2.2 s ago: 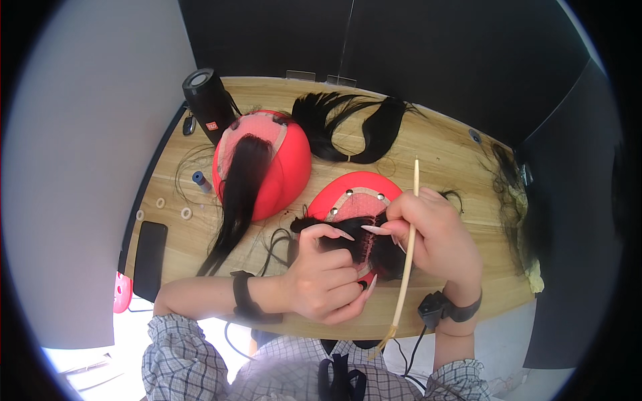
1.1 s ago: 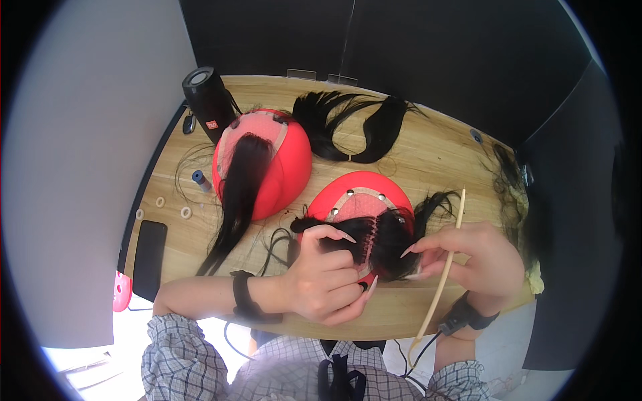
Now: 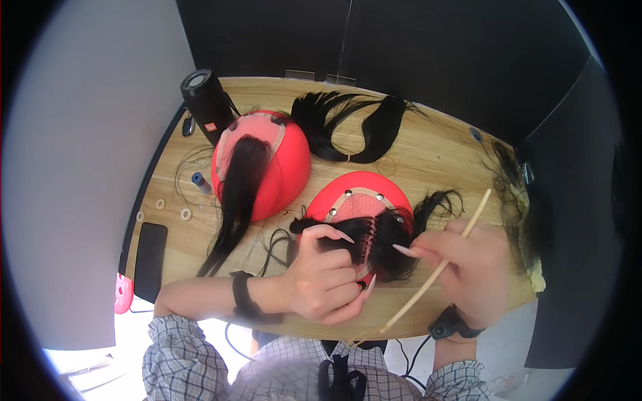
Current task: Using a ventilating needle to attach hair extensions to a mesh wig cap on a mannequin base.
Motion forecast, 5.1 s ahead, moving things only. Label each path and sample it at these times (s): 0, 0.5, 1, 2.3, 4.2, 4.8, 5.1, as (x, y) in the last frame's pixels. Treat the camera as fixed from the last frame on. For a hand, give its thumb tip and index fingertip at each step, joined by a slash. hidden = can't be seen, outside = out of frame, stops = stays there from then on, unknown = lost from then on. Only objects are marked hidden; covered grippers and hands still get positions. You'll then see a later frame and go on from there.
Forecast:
wooden ventilating needle: (442, 265) (469, 223) (562, 202) (422, 291) (395, 244) (387, 222) (397, 242)
right hand: (420, 253)/(423, 250) (448, 165)/(444, 178) (540, 168)/(525, 160) (394, 243)/(384, 240) (391, 220)/(399, 220) (380, 201)/(395, 201) (377, 210)/(394, 211)

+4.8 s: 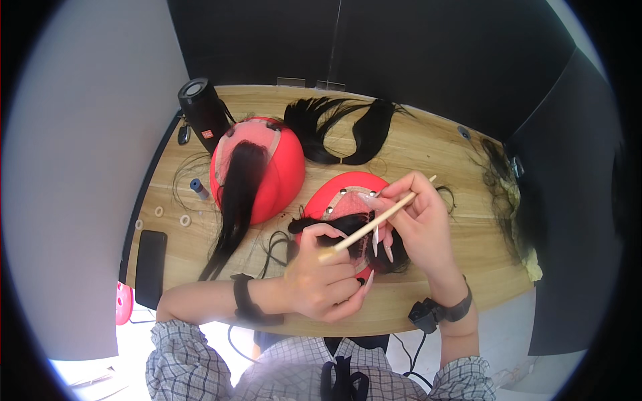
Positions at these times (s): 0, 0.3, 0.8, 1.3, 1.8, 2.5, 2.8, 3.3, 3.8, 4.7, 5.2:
wooden ventilating needle: (381, 218) (392, 235) (441, 205) (509, 147) (540, 200) (411, 223) (398, 198) (461, 141) (402, 223) (503, 178) (473, 230)
thin lock of black hair: (274, 249) (274, 248) (274, 248) (276, 246) (305, 281) (284, 230) (279, 216) (277, 200) (299, 200) (302, 280) (287, 211)
left hand: (357, 284)/(345, 289) (360, 283)/(346, 287) (360, 281)/(346, 287) (358, 281)/(342, 288) (416, 225)/(374, 257) (311, 127)/(305, 165) (276, 103)/(281, 139) (220, 103)/(227, 137) (256, 106)/(271, 153) (368, 226)/(342, 261) (340, 256)/(335, 261)
right hand: (374, 198)/(388, 198) (371, 206)/(387, 206) (417, 160)/(419, 171) (499, 127)/(490, 114) (525, 147)/(521, 148) (385, 204)/(382, 203) (362, 179)/(347, 174) (435, 127)/(416, 126) (378, 224)/(371, 184) (488, 160)/(490, 155) (427, 190)/(427, 204)

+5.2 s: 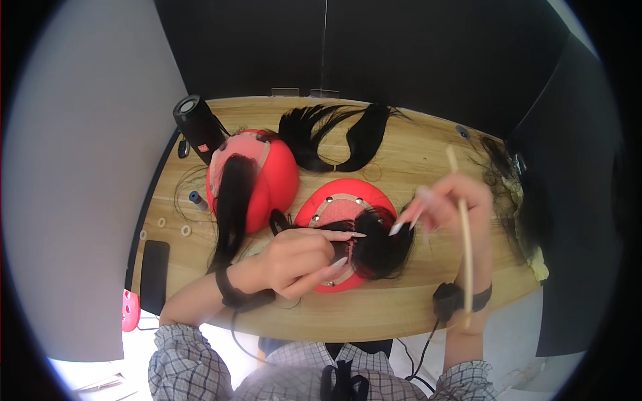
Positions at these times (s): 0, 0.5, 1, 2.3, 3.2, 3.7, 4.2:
wooden ventilating needle: (466, 236) (416, 260) (412, 263) (480, 282) (446, 263) (394, 263) (386, 267)
left hand: (332, 263)/(328, 268) (330, 255)/(324, 260) (331, 254)/(323, 261) (324, 252)/(326, 253) (332, 265)/(328, 261) (321, 256)/(323, 258) (318, 246)/(325, 249)
right hand: (417, 196)/(419, 210) (376, 246)/(383, 244) (373, 251)/(385, 250) (424, 326)/(418, 329) (402, 289)/(393, 270) (357, 265)/(345, 234) (351, 261)/(353, 251)

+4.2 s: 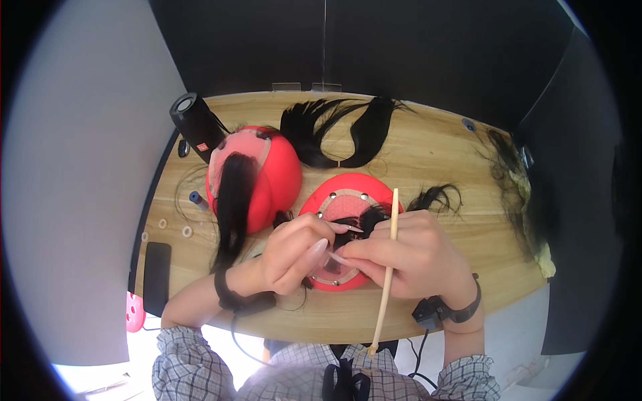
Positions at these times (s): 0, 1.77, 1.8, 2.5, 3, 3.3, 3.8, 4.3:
wooden ventilating needle: (389, 269) (378, 281) (379, 281) (383, 285) (414, 284) (392, 287) (384, 279) (405, 278)
thin lock of black hair: (282, 220) (304, 284) (304, 284) (331, 251) (319, 247) (327, 249) (288, 234) (303, 281)
left hand: (318, 247)/(326, 249) (324, 248)/(319, 279) (324, 249)/(319, 280) (317, 239)/(317, 276) (308, 239)/(319, 263) (314, 239)/(347, 234) (325, 254)/(348, 262) (303, 235)/(337, 246)
right hand: (353, 262)/(354, 253) (350, 265)/(343, 241) (350, 265)/(344, 244) (354, 255)/(346, 241) (366, 271)/(355, 217) (355, 268)/(341, 227) (351, 263)/(352, 241) (372, 260)/(370, 220)

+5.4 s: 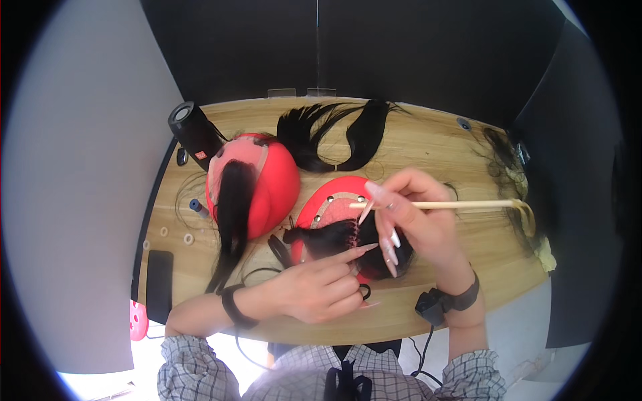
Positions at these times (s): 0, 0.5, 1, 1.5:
wooden ventilating needle: (436, 205) (424, 201) (428, 203) (423, 201)
right hand: (383, 201)/(369, 199) (375, 222)/(366, 231) (371, 225)/(369, 236) (385, 212)/(377, 230)

